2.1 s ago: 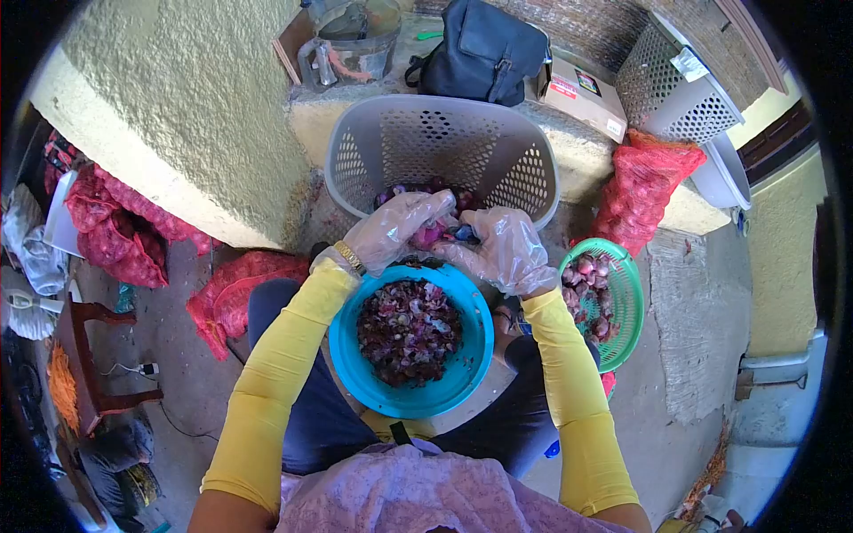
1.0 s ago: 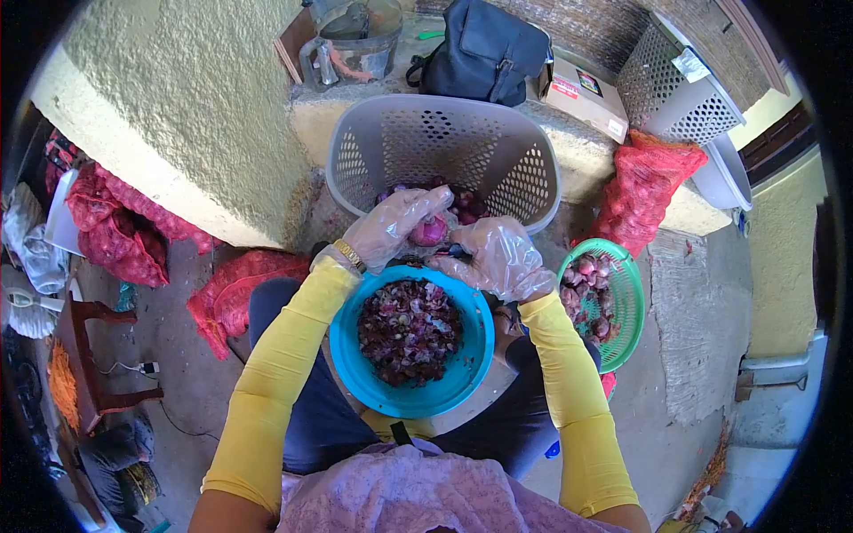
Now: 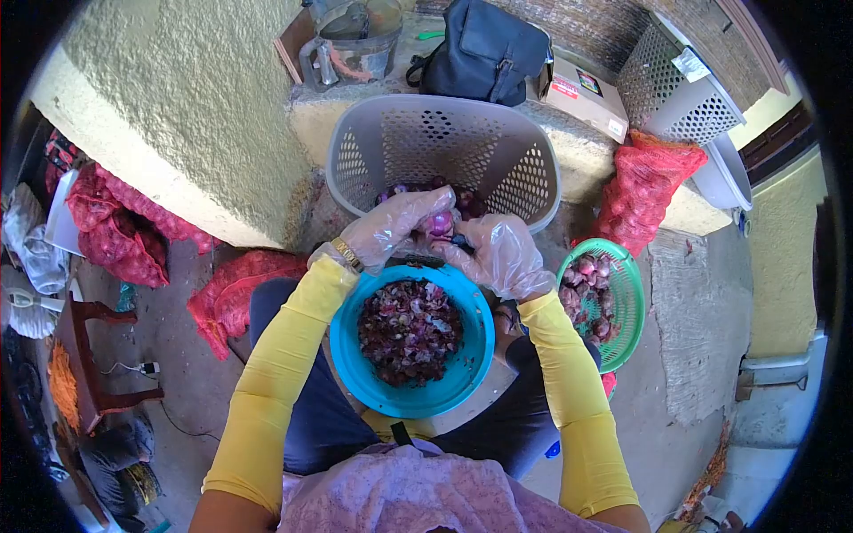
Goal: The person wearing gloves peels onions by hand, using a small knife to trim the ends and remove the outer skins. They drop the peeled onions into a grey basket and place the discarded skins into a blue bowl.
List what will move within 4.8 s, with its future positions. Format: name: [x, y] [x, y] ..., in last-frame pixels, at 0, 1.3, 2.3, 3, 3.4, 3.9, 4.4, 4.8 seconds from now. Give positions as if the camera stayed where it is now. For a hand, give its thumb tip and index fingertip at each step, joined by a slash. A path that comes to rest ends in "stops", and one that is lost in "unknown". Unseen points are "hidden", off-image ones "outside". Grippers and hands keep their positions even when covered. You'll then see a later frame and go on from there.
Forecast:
red onion: [439, 224] [428, 208] [434, 238] [437, 231] [438, 225] [438, 227] [433, 218] [427, 221]
small dark-handled knife: [456, 240] [457, 248] [459, 242] [465, 237] [463, 243] [470, 228] [467, 241] [463, 263]
left hand: [449, 192]/[460, 220] [428, 172]/[448, 195] [449, 202]/[462, 233] [444, 202]/[456, 228] [449, 199]/[456, 224] [450, 192]/[460, 217] [440, 184]/[452, 209] [435, 180]/[450, 204]
right hand: [437, 249]/[456, 237] [440, 261]/[457, 242] [437, 267]/[455, 240] [439, 254]/[456, 232] [438, 258]/[460, 241] [444, 257]/[469, 232] [444, 253]/[447, 239] [453, 296]/[454, 286]

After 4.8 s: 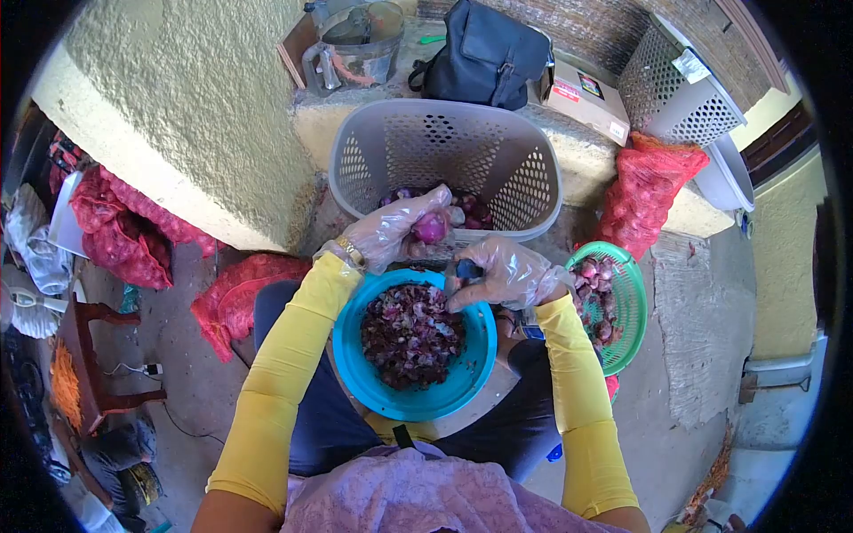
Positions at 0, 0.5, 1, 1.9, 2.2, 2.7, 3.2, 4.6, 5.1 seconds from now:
red onion: [429, 228] [448, 213] [452, 220] [448, 220] [449, 219] [446, 215] [453, 221] [441, 212] [451, 215]
small dark-handled knife: [465, 269] [487, 233] [482, 224] [475, 226] [474, 228] [475, 230] [477, 227] [470, 232] [471, 233]
left hand: [437, 187]/[452, 211] [445, 200]/[460, 195] [446, 192]/[459, 215] [449, 199]/[460, 217] [446, 198]/[457, 215] [444, 190]/[459, 212] [449, 195]/[463, 215] [429, 178]/[461, 199] [441, 191]/[469, 204]
right hand: [455, 303]/[456, 292] [460, 251]/[469, 245] [455, 243]/[473, 230] [457, 245]/[477, 218] [456, 243]/[476, 224] [455, 245]/[478, 228] [457, 247]/[480, 221] [449, 255]/[472, 223] [457, 247]/[477, 223]

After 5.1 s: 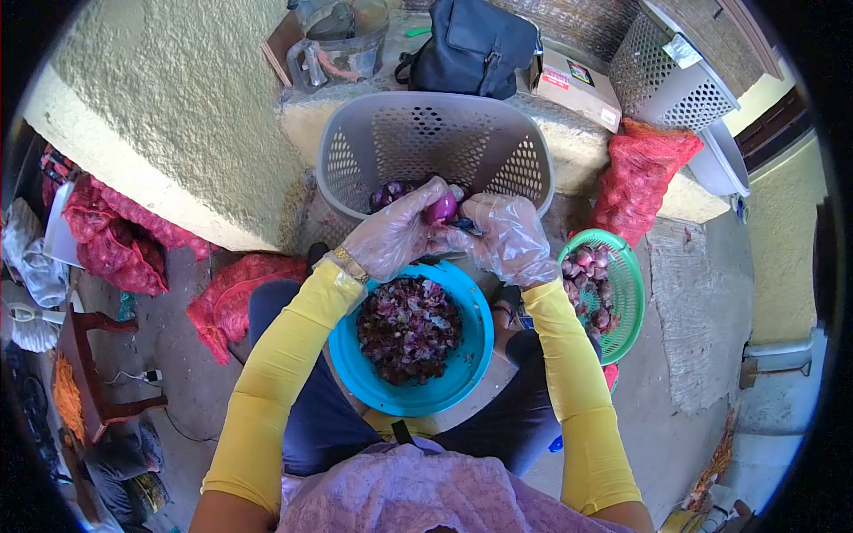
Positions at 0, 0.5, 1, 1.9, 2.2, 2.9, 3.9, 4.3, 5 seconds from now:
red onion: [440, 207] [440, 216] [433, 209] [427, 207] [427, 206] [428, 205] [414, 195] [421, 201] [433, 212]
small dark-handled knife: [461, 224] [456, 233] [449, 245] [454, 251] [483, 212] [482, 208] [464, 248] [472, 217] [460, 219]
left hand: [429, 182]/[458, 195] [443, 195]/[462, 203] [434, 183]/[447, 211] [430, 177]/[451, 203] [431, 184]/[447, 184] [426, 184]/[446, 179] [409, 172]/[429, 167] [418, 168]/[443, 183] [434, 180]/[449, 210]
right hand: [447, 239]/[467, 214] [445, 248]/[466, 230] [438, 260]/[448, 237] [447, 282]/[465, 245] [446, 224]/[457, 223] [450, 219]/[452, 212] [441, 282]/[446, 267] [444, 232]/[458, 220] [437, 233]/[449, 215]

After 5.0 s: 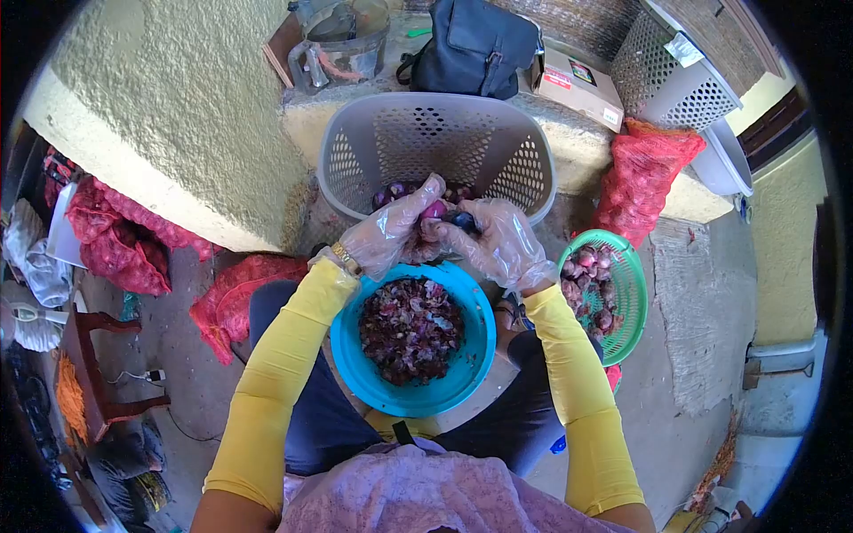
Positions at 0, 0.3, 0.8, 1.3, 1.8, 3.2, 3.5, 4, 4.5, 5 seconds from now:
small dark-handled knife: [460, 220] [459, 223] [436, 260] [457, 241] [463, 218] [458, 242] [459, 238] [461, 217] [457, 221] [450, 244]
left hand: [434, 181]/[449, 211] [431, 176]/[445, 214] [419, 169]/[443, 197] [417, 170]/[445, 186] [427, 185]/[448, 196] [417, 174]/[441, 186] [415, 174]/[445, 186] [428, 184]/[449, 193] [431, 188]/[451, 192] [426, 174]/[445, 187]
right hand: [437, 234]/[449, 216] [437, 232]/[438, 225] [427, 274]/[449, 260] [434, 263]/[455, 239] [444, 241]/[466, 213] [439, 260]/[454, 239] [439, 259]/[454, 234] [439, 238]/[454, 207] [435, 236]/[450, 220] [432, 257]/[439, 235]

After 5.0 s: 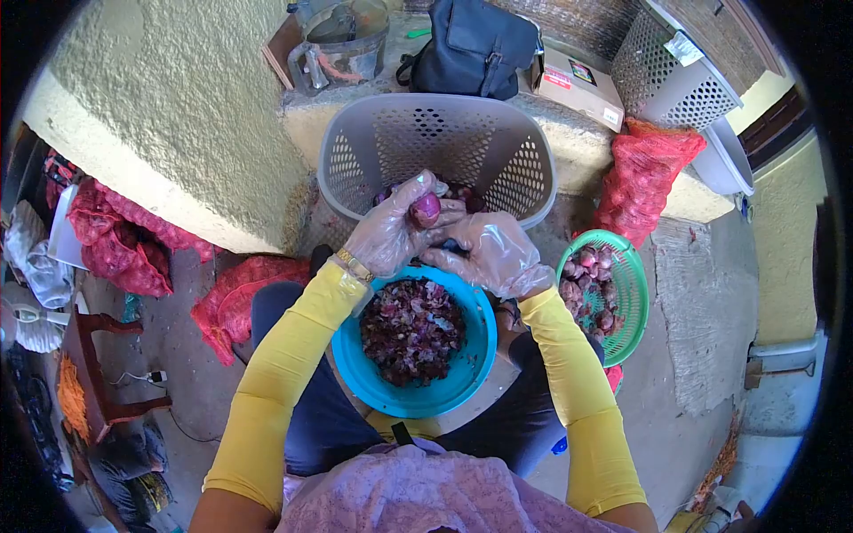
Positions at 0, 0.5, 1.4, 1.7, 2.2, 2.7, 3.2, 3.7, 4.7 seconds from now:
small dark-handled knife: [449, 245] [460, 220] [447, 247] [455, 237] [462, 224] [457, 235] [443, 253] [460, 225] [458, 239]
left hand: [426, 175]/[445, 189] [427, 184]/[444, 190] [418, 176]/[438, 182] [414, 171]/[443, 184] [426, 180]/[442, 192] [423, 177]/[447, 190] [424, 188]/[444, 183] [428, 197]/[460, 194] [435, 189]/[457, 199]
right hand: [431, 258]/[438, 236] [442, 239]/[459, 210] [432, 262]/[450, 242] [433, 269]/[447, 231] [440, 241]/[456, 207] [437, 247]/[451, 222] [435, 284]/[448, 241] [440, 249]/[455, 212] [435, 252]/[448, 230]

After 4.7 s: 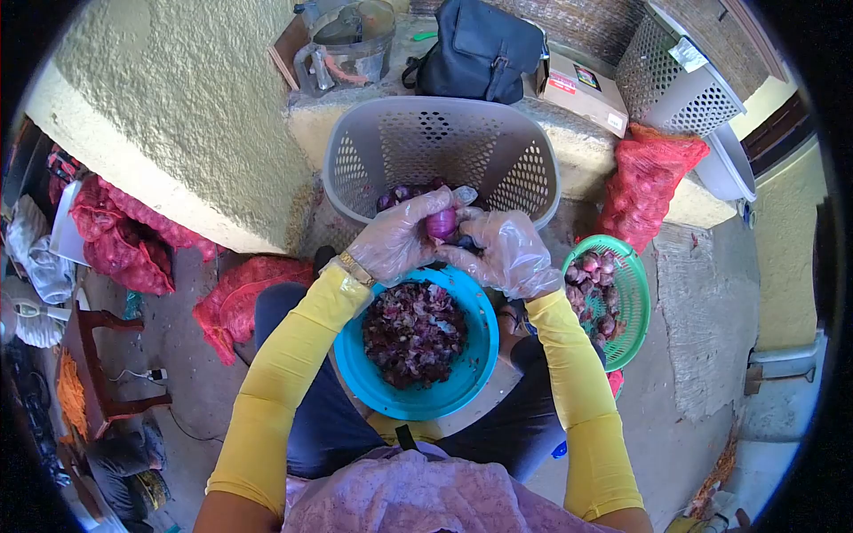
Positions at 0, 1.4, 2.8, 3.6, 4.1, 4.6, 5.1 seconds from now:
red onion: [441, 223] [433, 230] [434, 229] [437, 215] [431, 200] [436, 205] [443, 209]
small dark-handled knife: [462, 243] [466, 231] [458, 243] [445, 285] [449, 255] [457, 244] [472, 217]
left hand: [441, 193]/[462, 203] [447, 197]/[469, 202] [440, 200]/[465, 207] [437, 184]/[459, 199] [414, 166]/[446, 179] [419, 174]/[444, 178] [428, 181]/[457, 190]
right hand: [441, 256]/[453, 234] [443, 256]/[460, 217] [441, 256]/[461, 239] [428, 315]/[459, 282] [432, 278]/[450, 244] [435, 277]/[452, 241] [454, 234]/[479, 207]

